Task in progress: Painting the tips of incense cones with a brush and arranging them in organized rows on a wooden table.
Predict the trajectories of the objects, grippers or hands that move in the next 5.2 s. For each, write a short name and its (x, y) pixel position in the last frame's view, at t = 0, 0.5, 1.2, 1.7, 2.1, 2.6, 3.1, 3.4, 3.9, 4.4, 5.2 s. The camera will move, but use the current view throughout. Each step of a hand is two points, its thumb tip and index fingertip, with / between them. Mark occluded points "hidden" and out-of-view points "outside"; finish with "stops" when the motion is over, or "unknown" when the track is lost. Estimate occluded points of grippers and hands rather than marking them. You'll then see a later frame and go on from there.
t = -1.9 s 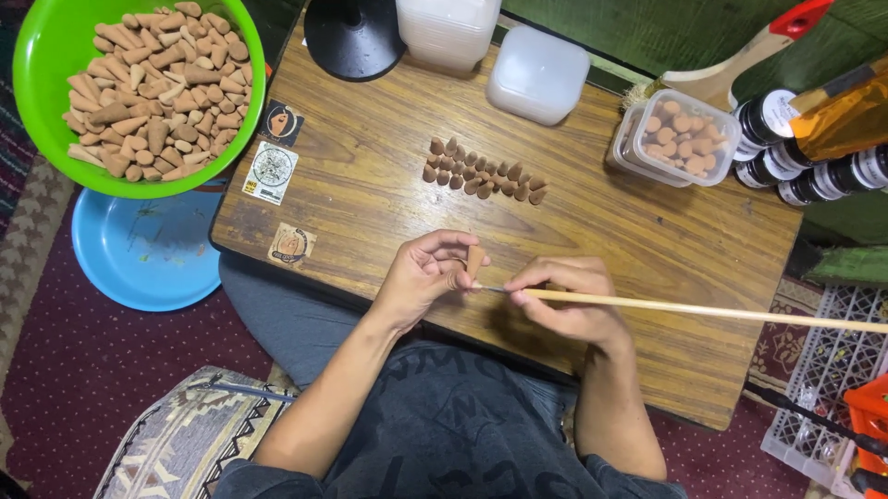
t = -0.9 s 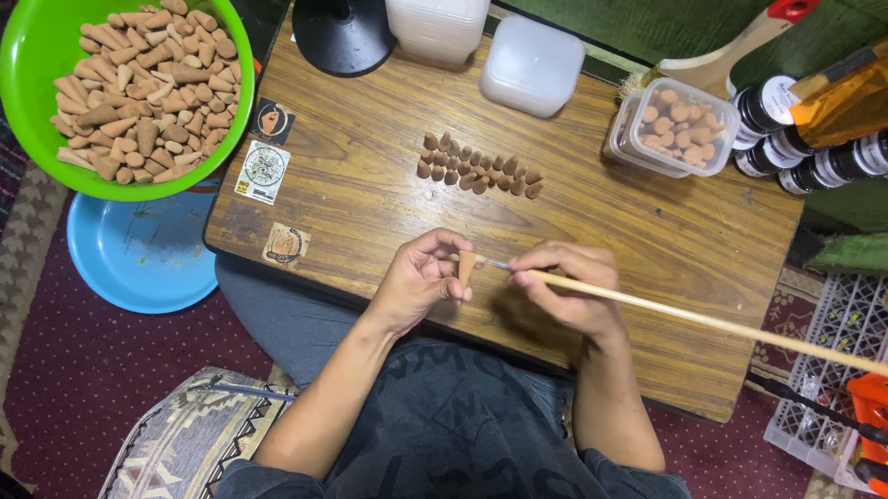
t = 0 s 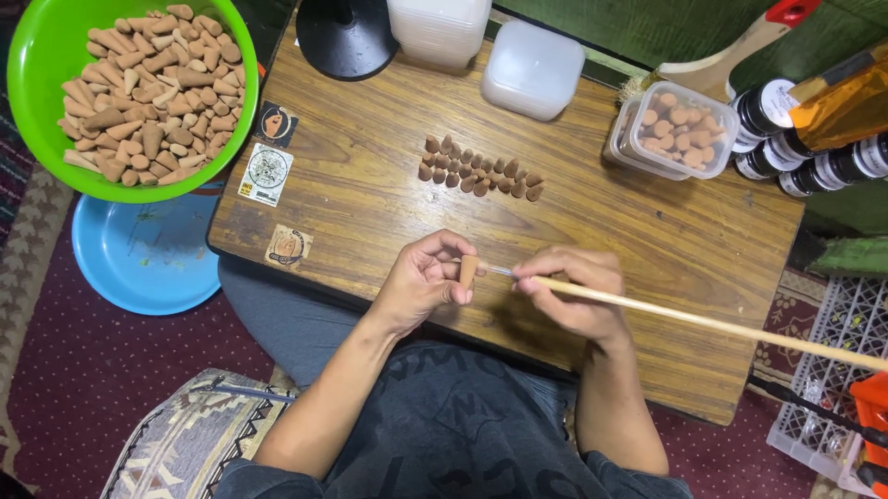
long wooden-handled paintbrush: (680, 316) (678, 320) (686, 290) (685, 294) (685, 289) (682, 290) (683, 291) (681, 288) (681, 291) (677, 303) (673, 316)
left hand: (473, 297)/(471, 252) (478, 298)/(475, 252) (488, 268)/(483, 246) (478, 259)/(482, 242) (476, 262)/(485, 244) (467, 256)/(468, 247) (473, 266)/(472, 245) (469, 265)/(471, 249) (464, 260)/(473, 249) (456, 257)/(470, 253) (446, 248)/(469, 264)
right hand: (521, 280)/(515, 280) (505, 297)/(504, 301) (519, 261)/(518, 258) (523, 259)/(521, 261) (522, 262)/(520, 260) (522, 270)/(520, 273) (520, 260)/(516, 261) (518, 274)/(516, 277) (519, 272)/(518, 273) (512, 277)/(511, 279) (512, 283)/(511, 285)

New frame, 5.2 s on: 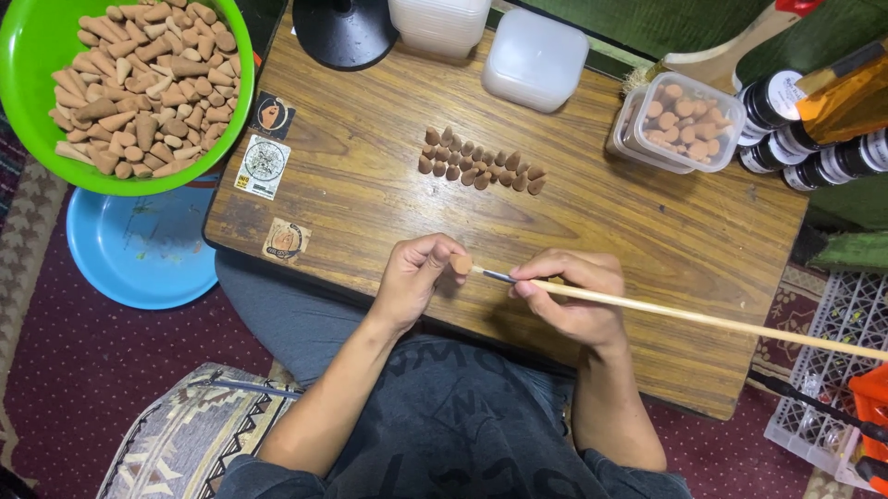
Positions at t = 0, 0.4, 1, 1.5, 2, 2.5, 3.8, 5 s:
long wooden-handled paintbrush: (677, 313) (682, 310) (711, 294) (716, 293) (699, 287) (547, 189) (417, 116) (680, 298)
left hand: (446, 243)/(470, 259) (448, 242)/(469, 263) (490, 209)/(491, 201) (498, 179)/(503, 185) (498, 184)/(503, 180) (278, 161)/(293, 142) (124, 46)/(100, 7) (467, 241)/(478, 230)
right hand: (514, 279)/(512, 281) (517, 273)/(516, 273) (561, 244)/(562, 239) (568, 242)/(567, 237) (557, 241)/(557, 235) (400, 180)/(400, 162) (298, 146)/(294, 135) (553, 269)/(550, 261)

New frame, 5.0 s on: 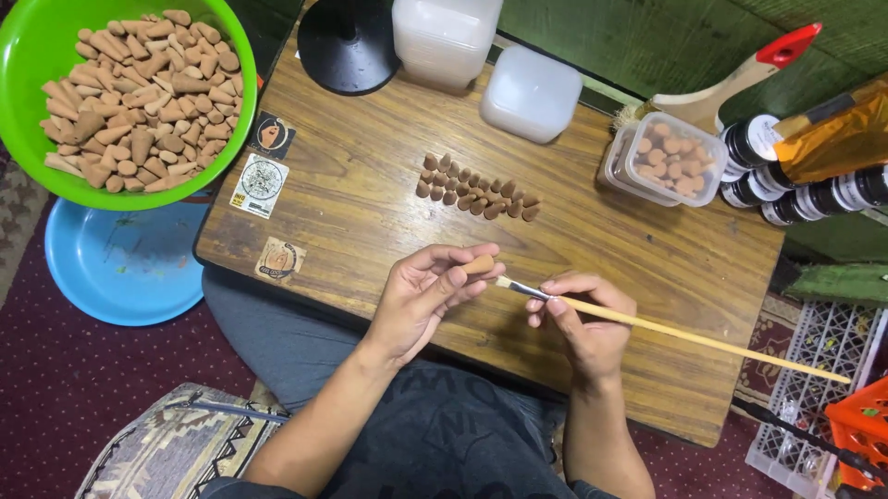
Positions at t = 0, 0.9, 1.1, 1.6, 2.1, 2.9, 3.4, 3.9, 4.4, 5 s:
long wooden-handled paintbrush: (672, 331) (682, 375) (689, 362) (676, 383) (671, 393) (667, 403) (669, 390) stops
tan incense cone: (477, 265) (483, 299) (478, 294) (478, 301) (479, 307) stops
left hand: (466, 270)/(477, 259) (480, 321)/(491, 273) (471, 318)/(482, 272) (472, 323)/(483, 279) (472, 334)/(481, 286) (473, 345)/(479, 290) (472, 344)/(477, 291) (474, 350)/(477, 296) (476, 349)/(476, 295) (479, 347)/(482, 289)
right hand: (549, 300)/(546, 291) (520, 332)/(522, 337) (547, 310)/(545, 311) (532, 339)/(525, 337) (516, 348)/(513, 350) (508, 350)/(503, 355) (518, 341)/(515, 345) (529, 334)/(523, 332) (534, 336)/(531, 335) (527, 342)/(523, 343)

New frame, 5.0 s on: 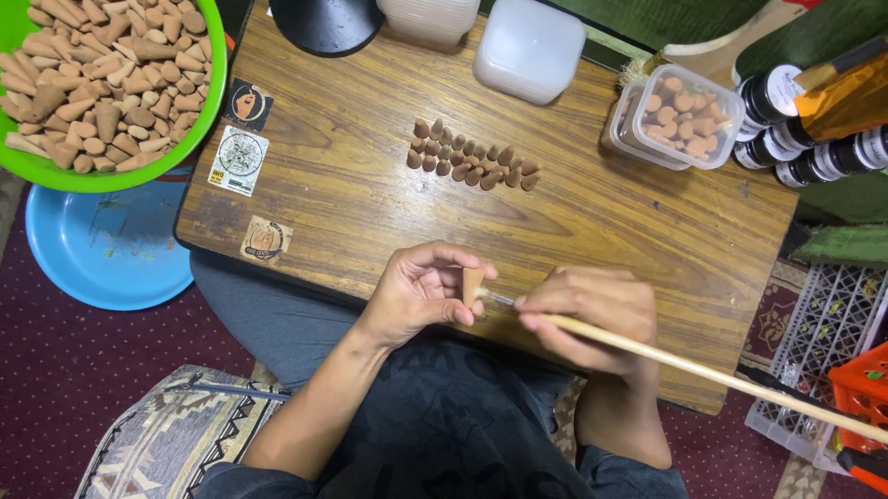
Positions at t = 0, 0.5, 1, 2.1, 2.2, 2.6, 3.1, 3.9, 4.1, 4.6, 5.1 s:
right hand: (527, 317)/(523, 318) (535, 295)/(529, 293) (523, 333)/(521, 338) (536, 327)/(529, 331) (527, 326)/(519, 331) (523, 321)/(516, 326) (515, 324)/(511, 330) (514, 327)/(509, 334) (542, 300)/(534, 300) (518, 326)/(516, 329) (518, 315)/(507, 314)

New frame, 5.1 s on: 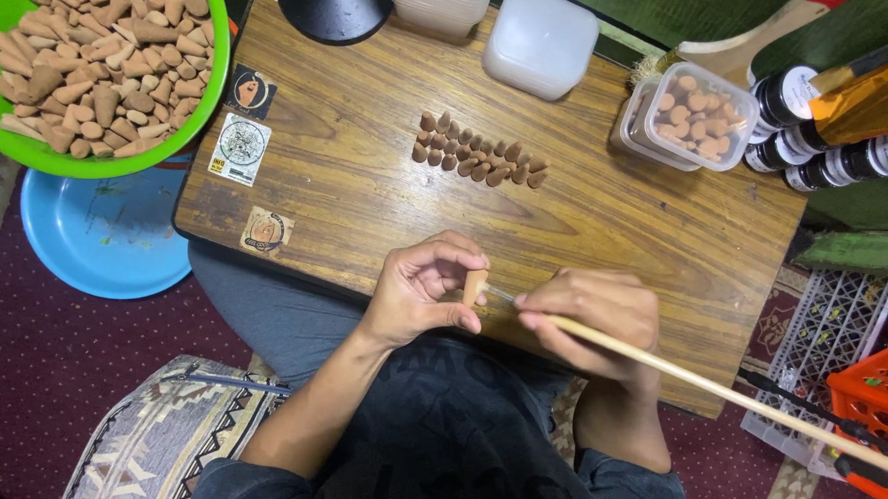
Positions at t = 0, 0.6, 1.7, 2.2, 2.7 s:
long wooden-handled paintbrush: (687, 376) (683, 384) (691, 358) (702, 355) (704, 360)
left hand: (485, 330)/(482, 267) (485, 331)/(479, 265) (482, 287)/(482, 259) (474, 287)/(479, 269) (473, 277)/(487, 269)
right hand: (525, 316)/(514, 316) (525, 327)/(520, 329) (528, 307)/(528, 307) (546, 289)/(541, 287) (552, 299)/(547, 300)

